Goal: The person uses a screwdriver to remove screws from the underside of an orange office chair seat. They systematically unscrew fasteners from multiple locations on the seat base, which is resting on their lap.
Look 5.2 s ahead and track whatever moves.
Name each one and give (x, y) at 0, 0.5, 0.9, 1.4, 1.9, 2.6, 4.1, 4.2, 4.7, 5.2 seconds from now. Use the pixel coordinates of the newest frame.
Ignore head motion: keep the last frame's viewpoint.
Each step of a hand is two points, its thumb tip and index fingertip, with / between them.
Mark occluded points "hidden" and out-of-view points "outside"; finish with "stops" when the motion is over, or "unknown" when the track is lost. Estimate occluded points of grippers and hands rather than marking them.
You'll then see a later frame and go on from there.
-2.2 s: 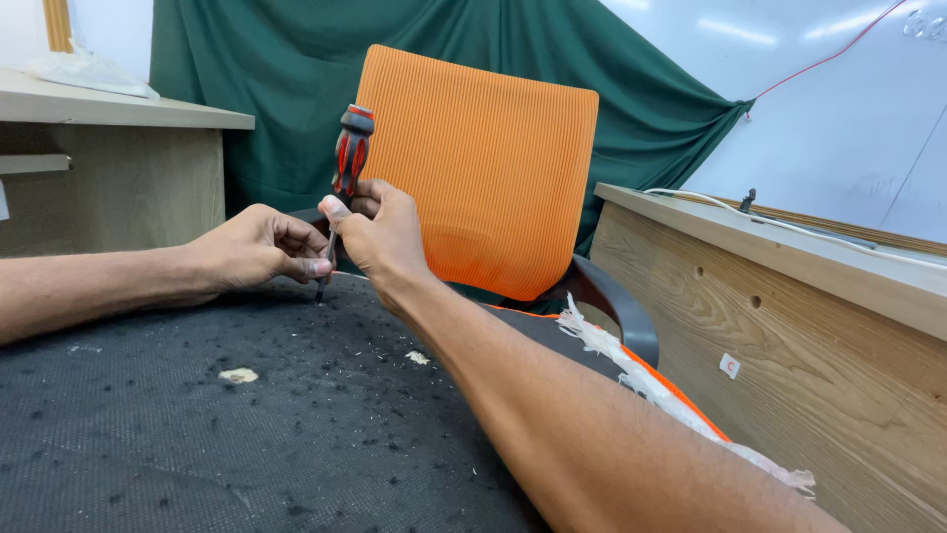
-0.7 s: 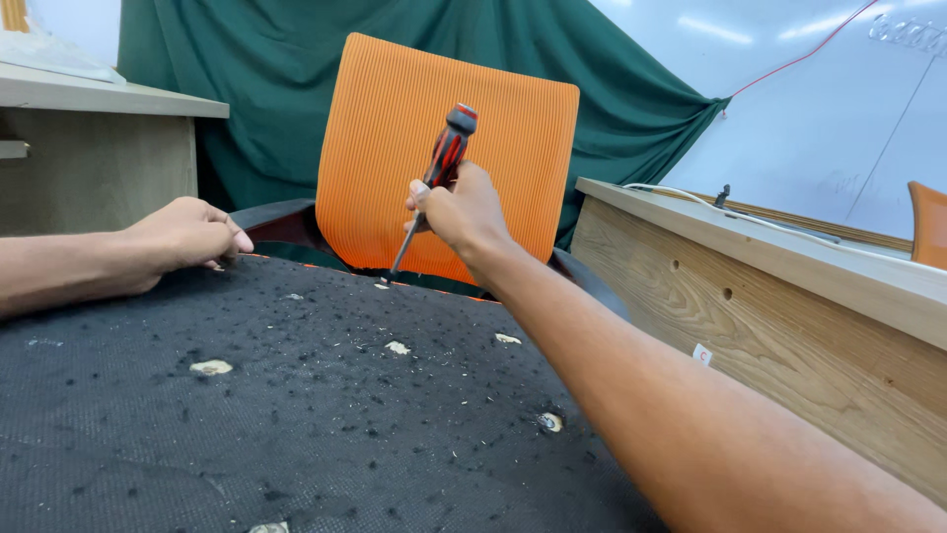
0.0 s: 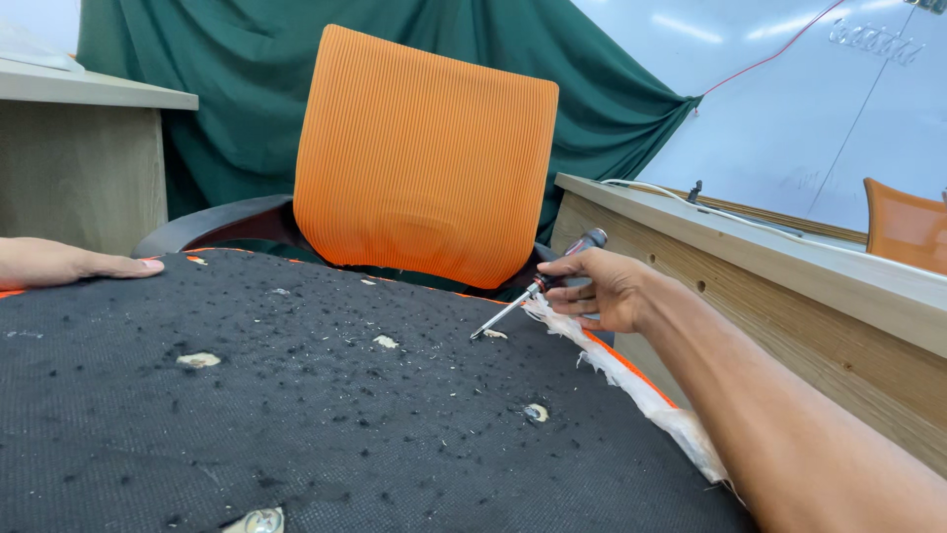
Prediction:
red and black screwdriver: (545, 280) (592, 289) (556, 269) (531, 231) (537, 236) (559, 252) (547, 242) (548, 241) (512, 252) (456, 270)
orange chair seat with black underside: (293, 373) (293, 366) (319, 338) (313, 333) (320, 336) (332, 323) stops
left hand: (161, 265)/(138, 292) (125, 264)/(139, 292) (165, 251)/(170, 273) (175, 253)/(134, 271) (385, 439)/(401, 360) (407, 406)/(429, 341) (501, 328)/(500, 317) (501, 322)/(497, 315) (476, 263)/(485, 255) (433, 235)/(447, 220)
right hand: (543, 266)/(550, 278) (592, 266)/(584, 273) (557, 250)/(558, 263) (522, 220)/(527, 235) (527, 220)/(542, 223) (546, 228)/(565, 230) (519, 243)/(543, 241) (519, 243)/(542, 240) (493, 285)/(491, 240) (494, 277)/(466, 302)

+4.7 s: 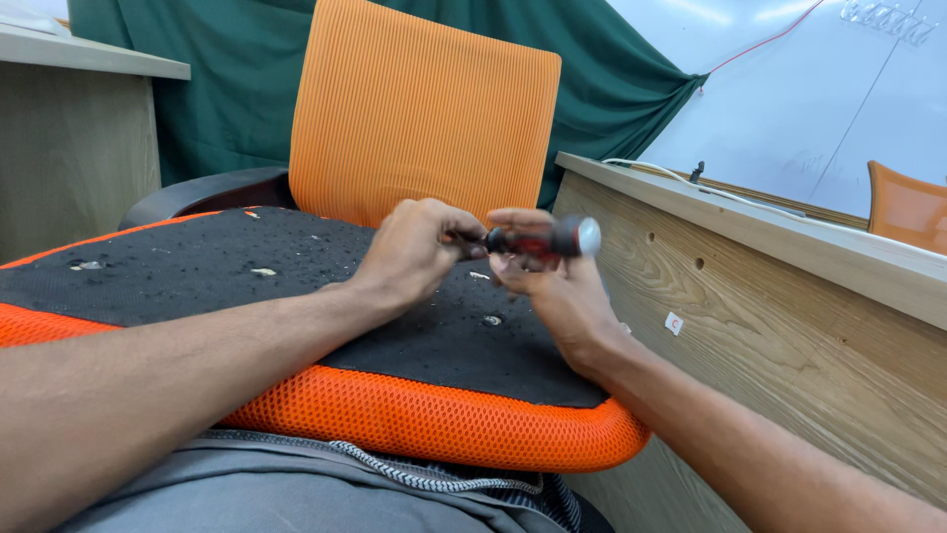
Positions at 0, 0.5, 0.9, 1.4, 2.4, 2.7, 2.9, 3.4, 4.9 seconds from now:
red and black screwdriver: (511, 240) (455, 257) (549, 228) (524, 237) (528, 233) (433, 217) (380, 208) (344, 205) (139, 129)
left hand: (474, 251)/(483, 243) (431, 223)/(445, 208) (361, 265)/(355, 260) (293, 286)/(291, 285) (298, 289)/(289, 294) (273, 264)/(259, 273) (274, 262)/(265, 270) (246, 237)/(245, 252) (104, 192)/(95, 206)
right hand: (491, 272)/(490, 228) (493, 265)/(464, 289) (489, 273)/(508, 270) (484, 287)/(515, 280) (484, 287)/(510, 284) (391, 263)/(395, 278) (344, 259)/(359, 263) (310, 256)/(328, 255) (83, 175)/(137, 182)

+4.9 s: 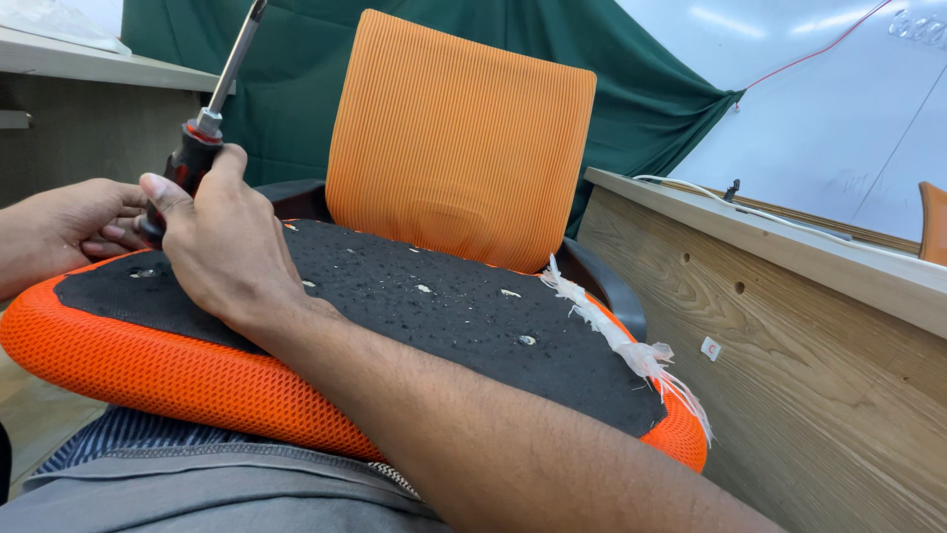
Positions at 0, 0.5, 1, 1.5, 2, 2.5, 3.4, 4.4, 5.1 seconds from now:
red and black screwdriver: (200, 139) (173, 136) (183, 131) (176, 143) (345, 173) (559, 278) (653, 328) (489, 234) (390, 194)
orange chair seat with black underside: (355, 315) (357, 314) (357, 312) (359, 311) (358, 312) (353, 312) (334, 345) (332, 357) hidden
left hand: (162, 198)/(154, 210) (165, 211)/(156, 212) (163, 209)/(154, 210) (160, 219)/(153, 212) (188, 223)/(190, 239) (201, 236)/(164, 255) (163, 224)/(154, 243) (335, 243)/(329, 241) unknown
right hand: (149, 184)/(196, 190) (138, 191)/(183, 190) (140, 195)/(186, 196) (131, 201)/(181, 190) (316, 163)/(321, 204) (549, 268)/(568, 275) (628, 324)/(648, 353) (460, 253)/(478, 266) (347, 212)/(360, 234)

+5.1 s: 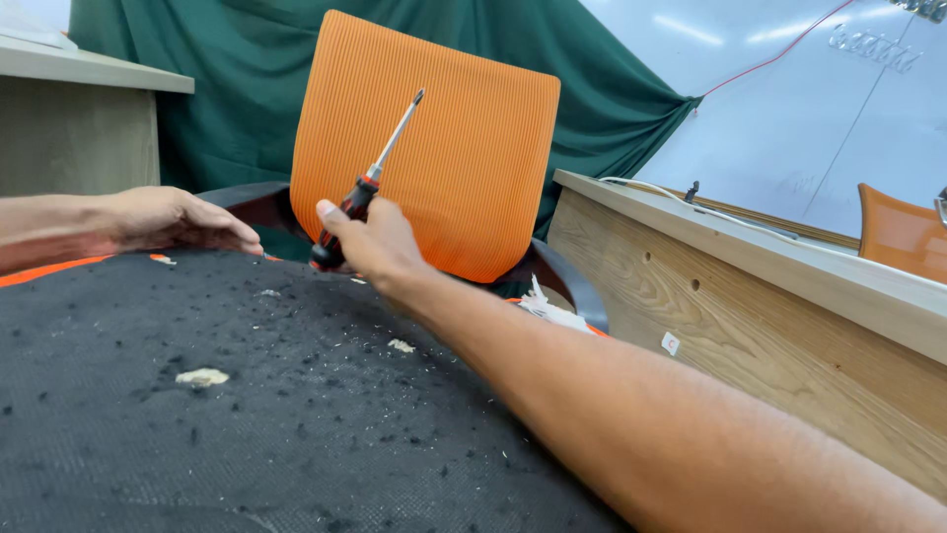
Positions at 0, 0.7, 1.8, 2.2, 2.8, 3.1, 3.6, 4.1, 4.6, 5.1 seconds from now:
red and black screwdriver: (365, 187) (347, 177) (300, 179) (313, 175) (312, 174) (395, 182) (440, 206) (353, 175) (317, 166) (305, 174)
right hand: (320, 205)/(334, 228) (297, 195)/(320, 223) (265, 207)/(294, 221) (273, 207)/(299, 220) (272, 205)/(296, 216) (356, 192)/(367, 214) (408, 211)/(426, 227) (308, 199)/(326, 217) (280, 196)/(300, 213) (271, 200)/(294, 212)

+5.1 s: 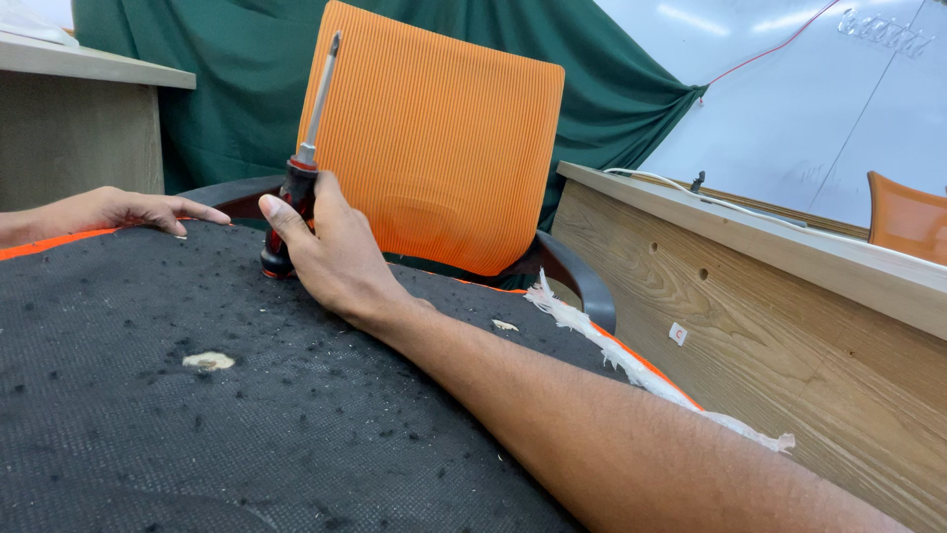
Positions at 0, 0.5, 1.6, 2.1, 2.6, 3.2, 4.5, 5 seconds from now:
red and black screwdriver: (302, 169) (432, 219) (537, 270) (521, 287) (541, 295) (524, 280) (492, 218) (495, 215)
orange chair seat with black underside: hidden hidden (312, 350) (318, 324) (328, 315) (329, 307) (350, 296) (350, 296)
right hand: (267, 195)/(291, 207) (418, 228)/(429, 244) (501, 288)/(553, 310) (481, 306)/(530, 323) (511, 319)/(553, 324) (503, 302)/(534, 302) (483, 154)/(513, 158) (484, 181)/(509, 183)

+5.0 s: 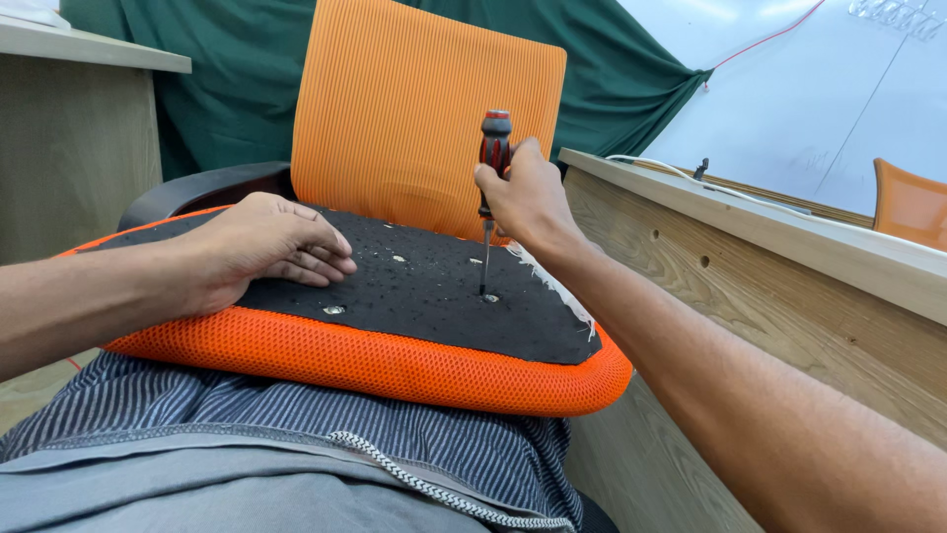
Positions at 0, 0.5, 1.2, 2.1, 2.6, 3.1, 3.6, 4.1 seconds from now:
red and black screwdriver: (490, 204) (478, 200) (402, 185) (379, 178) (362, 183) (370, 184) (369, 177) (366, 176)
left hand: (338, 237)/(346, 252) (353, 267)/(361, 253) (362, 275)/(375, 272) (353, 276)/(362, 281) (350, 284)/(356, 287) (354, 291)/(349, 288) (359, 275)/(361, 277) (352, 257)/(369, 261)
right hand: (479, 170)/(504, 172) (483, 175)/(482, 187) (380, 182)/(402, 187) (349, 175)/(366, 187) (353, 188)/(342, 185) (360, 184)/(357, 165) (350, 173)/(352, 169) (366, 163)/(359, 148)

